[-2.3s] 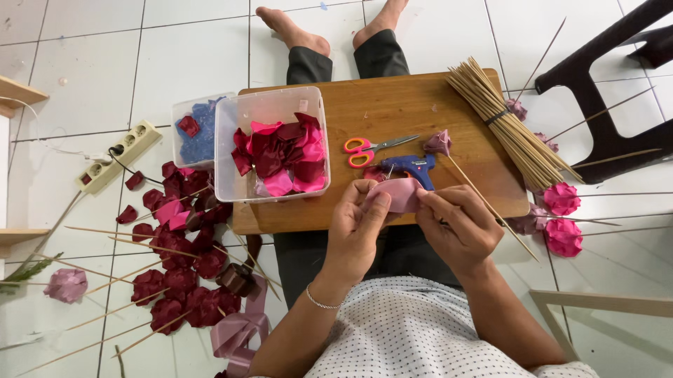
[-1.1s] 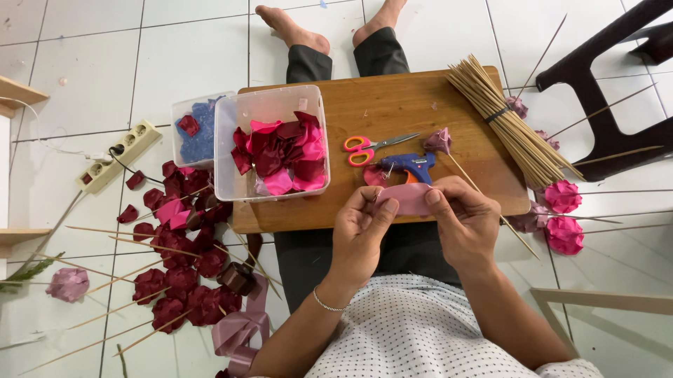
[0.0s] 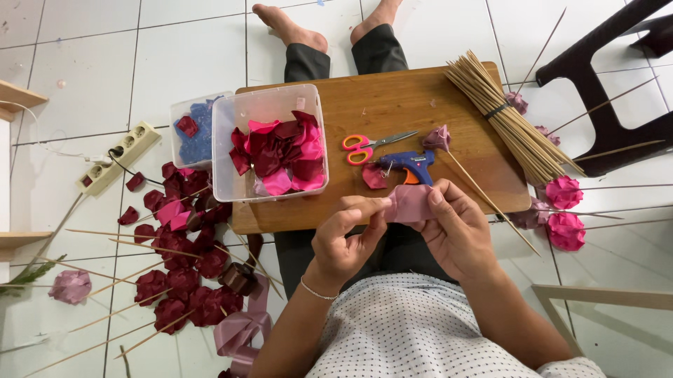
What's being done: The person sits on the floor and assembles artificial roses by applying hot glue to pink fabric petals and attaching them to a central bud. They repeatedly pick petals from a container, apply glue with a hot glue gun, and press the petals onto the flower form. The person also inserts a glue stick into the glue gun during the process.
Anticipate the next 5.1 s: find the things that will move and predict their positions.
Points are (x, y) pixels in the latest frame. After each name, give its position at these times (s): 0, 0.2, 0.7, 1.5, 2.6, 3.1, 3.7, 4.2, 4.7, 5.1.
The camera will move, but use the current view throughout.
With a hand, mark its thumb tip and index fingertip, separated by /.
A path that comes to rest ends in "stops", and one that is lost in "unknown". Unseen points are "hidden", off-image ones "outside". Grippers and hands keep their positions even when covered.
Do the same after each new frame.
mauve pink fabric petal: (409, 204) (407, 204) (409, 204) (398, 207) (385, 178) (387, 172) (383, 172) (380, 173) (381, 171) (390, 178)
blue hot glue gun: (411, 163) (411, 163) (411, 163) (411, 163) (430, 152) (477, 181) (431, 208) (439, 206) (464, 193) (452, 192)
left hand: (391, 209)/(370, 205) (382, 206)/(383, 204) (388, 202)/(379, 197) (383, 203)/(377, 184) (368, 190)/(363, 182) (374, 190)/(364, 180) (373, 187)/(364, 179) (367, 187)/(359, 180) (369, 189)/(363, 180) (377, 193)/(370, 181)
right hand: (434, 190)/(429, 201) (434, 192)/(426, 200) (435, 194)/(424, 200) (422, 194)/(419, 195) (429, 179)/(462, 166) (485, 192)/(457, 188) (423, 220)/(432, 211) (429, 212)/(437, 213) (451, 202)/(453, 206) (441, 201)/(448, 199)

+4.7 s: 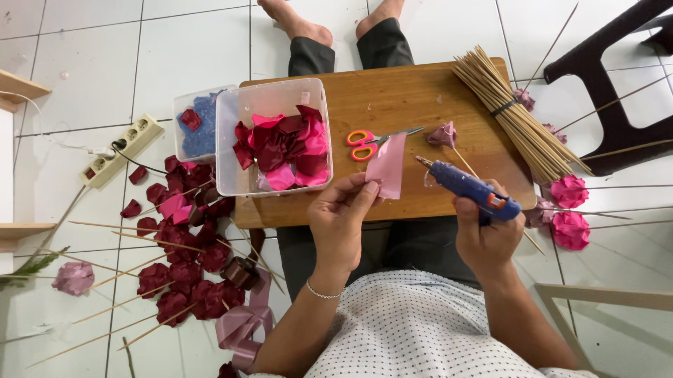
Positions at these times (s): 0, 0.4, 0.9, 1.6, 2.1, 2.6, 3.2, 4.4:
mauve pink fabric petal: (387, 167) (395, 174) (390, 172) (387, 171) (402, 182) (413, 182) (419, 182) (400, 175)
blue hot glue gun: (473, 190) (461, 189) (464, 185) (430, 170) (420, 172) stops
left hand: (375, 185)/(368, 176) (383, 189)/(375, 177) (376, 187)/(369, 176) (378, 186)/(369, 180) (391, 193)/(383, 191) (398, 203)/(391, 200) (410, 214)/(397, 193) (392, 195)/(375, 182)
right hand: (458, 199)/(459, 203) (448, 197)/(455, 196) (450, 191)/(459, 194) (430, 181)/(446, 179) (408, 200)/(404, 206) (409, 197)/(424, 198) (414, 196)/(419, 202) (442, 183)/(441, 185)

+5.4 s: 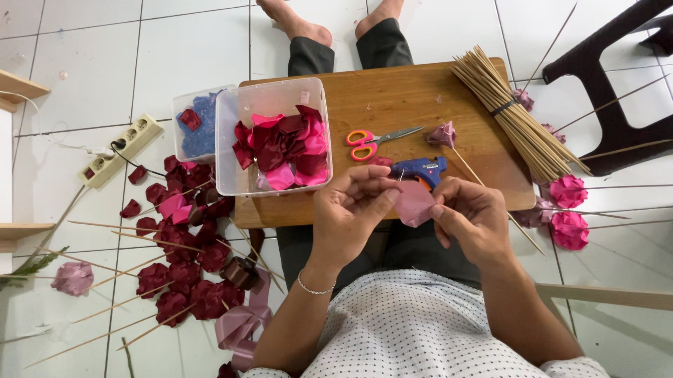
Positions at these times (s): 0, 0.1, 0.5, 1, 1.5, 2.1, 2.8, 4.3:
mauve pink fabric petal: (414, 203) (419, 201) (428, 190) (435, 183) (431, 186) (423, 191) (423, 197) (381, 185)
left hand: (398, 192)/(387, 171) (400, 199)/(389, 177) (406, 200)/(391, 184) (411, 204)/(390, 168) (407, 198)/(390, 171) (409, 204)/(376, 155) (344, 171)/(321, 147) (378, 190)/(374, 179)
right hand: (429, 209)/(434, 213) (441, 198)/(441, 202) (411, 197)/(414, 201) (415, 192)/(419, 206) (413, 194)/(418, 200) (408, 198)/(409, 199) (409, 204)/(407, 211) (435, 183)/(447, 174)

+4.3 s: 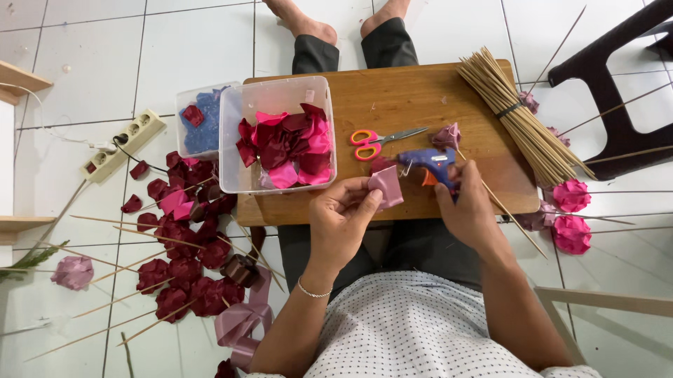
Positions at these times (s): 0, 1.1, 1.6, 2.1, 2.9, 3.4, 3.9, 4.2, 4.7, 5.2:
mauve pink fabric petal: (386, 187) (373, 172) (384, 183) (388, 187) (384, 186) (386, 184) (440, 204) (450, 199) (448, 201) hidden
blue hot glue gun: (433, 164) (435, 214) (449, 199) (455, 200) (432, 172) stops
mauve fabric rose on a skewer: (447, 135) (447, 135) (447, 135) (447, 135) (447, 135) (472, 134) (515, 223) (499, 216) (486, 214) (479, 215)
left hand: (383, 191)/(379, 180) (363, 179)/(361, 175) (378, 186)/(375, 182) (383, 189)/(382, 183) (373, 187)/(371, 176) (374, 189)/(372, 181) (422, 208)/(414, 213) (436, 206)/(429, 207) (445, 212)/(444, 204) (464, 247)/(427, 197)
right hand: (439, 185)/(452, 176) (425, 225)/(437, 220) (438, 210)/(450, 210) (446, 214)/(445, 223) (444, 165)/(457, 169) (476, 156)/(477, 151) (499, 197)/(491, 194) (484, 192)/(482, 189) (470, 195)/(478, 196) (467, 203)/(472, 196)

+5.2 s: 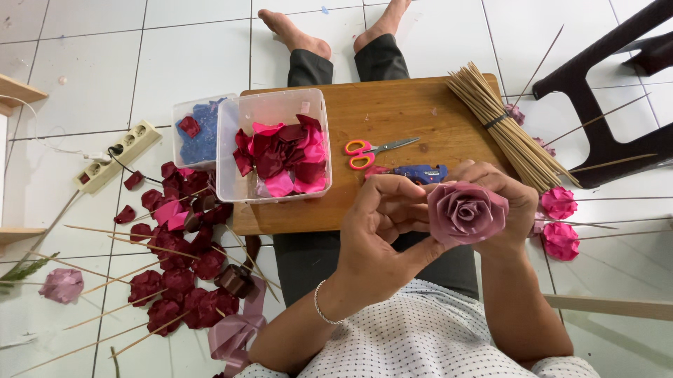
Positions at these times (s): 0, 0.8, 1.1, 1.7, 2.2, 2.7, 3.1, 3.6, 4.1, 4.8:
mauve fabric rose on a skewer: (467, 213) (461, 226) (458, 233) (464, 248) (476, 241) (471, 239) (468, 206) (435, 141) (443, 137) (443, 137)
left hand: (455, 245)/(419, 199) (452, 240)/(403, 184) (456, 245)/(400, 189) (467, 241)/(409, 170) (418, 314)/(370, 175) (433, 229)/(395, 191) (325, 189)/(316, 179) (250, 155)/(233, 154) (292, 169)/(284, 154) (291, 173)/(293, 171)
right hand: (457, 205)/(462, 199) (456, 216)/(457, 209) (454, 224)/(457, 213) (459, 254)/(454, 224) (468, 259)/(467, 216) (457, 254)/(466, 214) (458, 190)/(479, 187) (449, 152)/(452, 148) (469, 164)/(471, 164) (453, 175)/(463, 177)

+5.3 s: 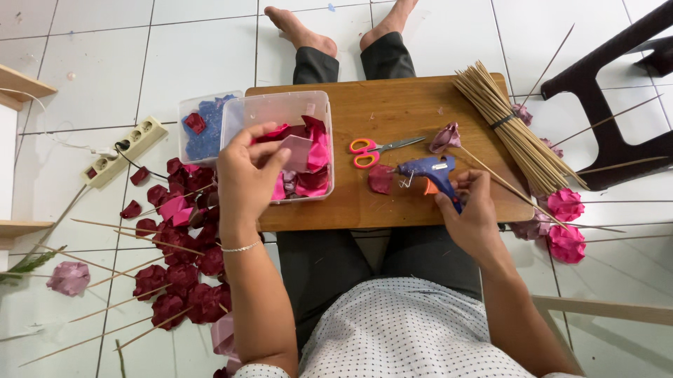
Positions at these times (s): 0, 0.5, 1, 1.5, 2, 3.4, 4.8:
blue hot glue gun: (434, 171) (476, 192) (441, 203) (450, 195) (455, 188) (430, 174) (430, 174)
mauve fabric rose on a skewer: (446, 138) (446, 138) (446, 138) (446, 138) (446, 138) (444, 140) (482, 211)
mauve pink fabric petal: (296, 152) (386, 157) (390, 157) (389, 159) (397, 170) (386, 158) (447, 202)
left hand: (287, 151)/(275, 128) (377, 160)/(372, 148) (380, 159)/(376, 148) (380, 161)/(376, 150) (388, 169)/(387, 158) (375, 165)/(370, 158) (442, 216)/(440, 214)
right hand: (441, 196)/(461, 180) (464, 208)/(455, 210) (430, 209)/(442, 209) (438, 202)/(454, 206) (439, 194)/(458, 202) (458, 157)/(461, 149) (490, 199)/(475, 205)

